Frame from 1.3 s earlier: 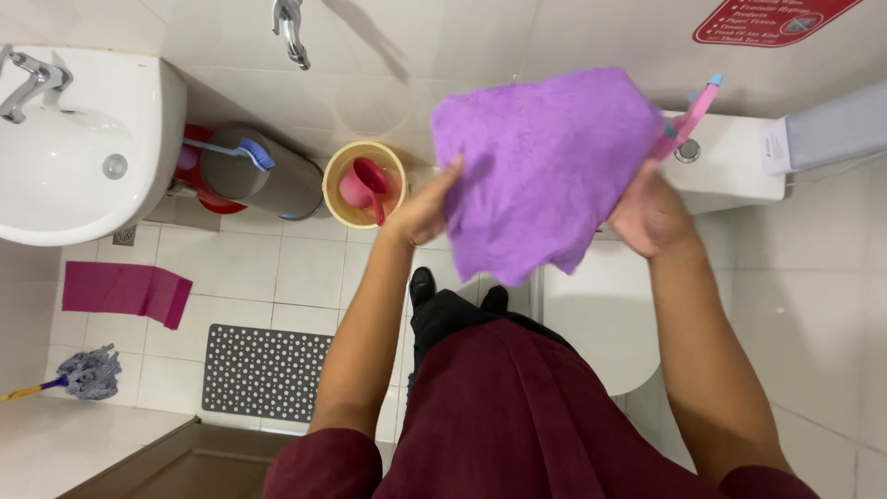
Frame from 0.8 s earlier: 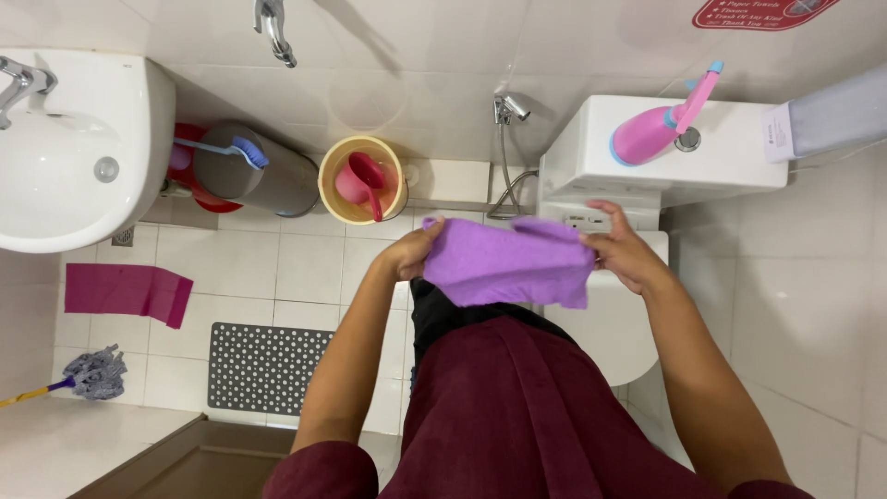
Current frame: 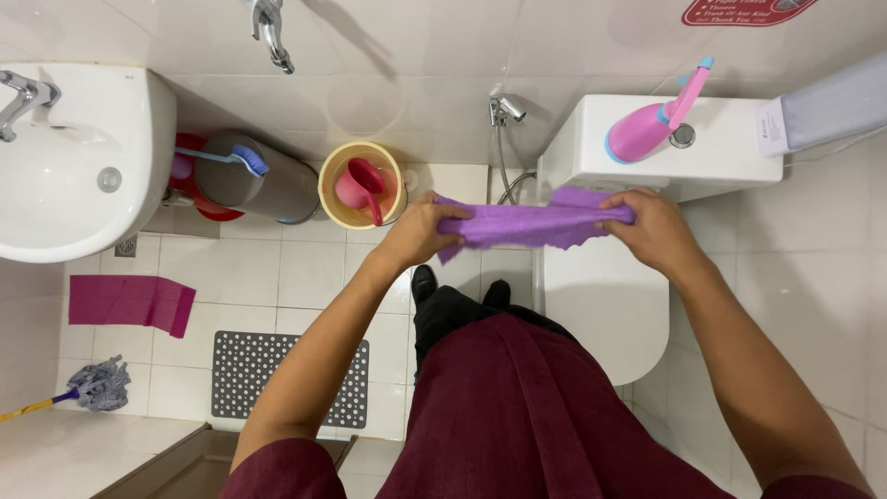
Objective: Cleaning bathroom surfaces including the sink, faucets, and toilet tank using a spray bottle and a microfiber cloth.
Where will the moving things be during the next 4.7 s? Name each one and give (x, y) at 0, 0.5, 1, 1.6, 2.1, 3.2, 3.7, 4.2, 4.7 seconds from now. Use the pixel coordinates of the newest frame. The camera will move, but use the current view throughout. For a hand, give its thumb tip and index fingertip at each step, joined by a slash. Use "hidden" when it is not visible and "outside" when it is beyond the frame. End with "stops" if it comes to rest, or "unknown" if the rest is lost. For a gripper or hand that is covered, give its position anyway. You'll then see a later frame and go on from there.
purple microfiber cloth: (534, 225) (553, 171) (538, 176) (553, 153) (545, 205) (518, 193) (527, 229) (554, 254) (599, 283)
left hand: (459, 244)/(467, 215) (447, 147)/(447, 155) (539, 180)/(539, 168) (544, 189)/(536, 147) (528, 182)/(539, 179) (455, 148)/(482, 153) (500, 223)/(502, 221) (505, 220)/(508, 209) (555, 250)/(569, 238)
right hand: (602, 225)/(606, 208) (684, 149)/(680, 147) (549, 183)/(537, 172) (574, 201)/(542, 172) (553, 198)/(566, 183) (548, 191)/(534, 173) (552, 226)/(543, 219) (592, 225)/(588, 208) (638, 289)/(615, 272)

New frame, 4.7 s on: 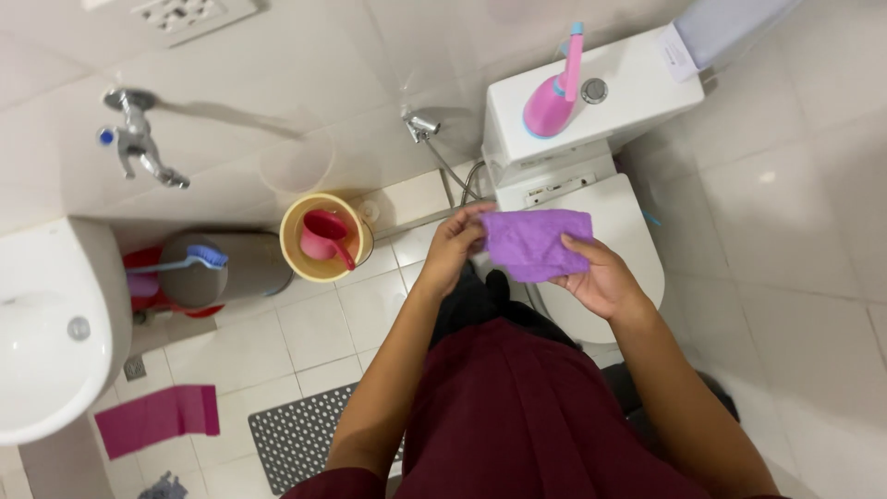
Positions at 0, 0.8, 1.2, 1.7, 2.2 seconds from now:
purple microfiber cloth: (536, 243) (630, 324) (651, 314) (666, 84) (570, 58)
pink spray bottle: (553, 101) (608, 191) (598, 204) (526, 208) (492, 208)
left hand: (484, 228)/(494, 210) (622, 136)/(618, 125) (619, 163)/(604, 168) (527, 171)/(521, 163) (497, 173)/(490, 165)
right hand: (569, 235)/(545, 226) (647, 326)/(637, 317) (676, 312)/(660, 304) (665, 125)/(665, 92) (540, 99)/(550, 63)

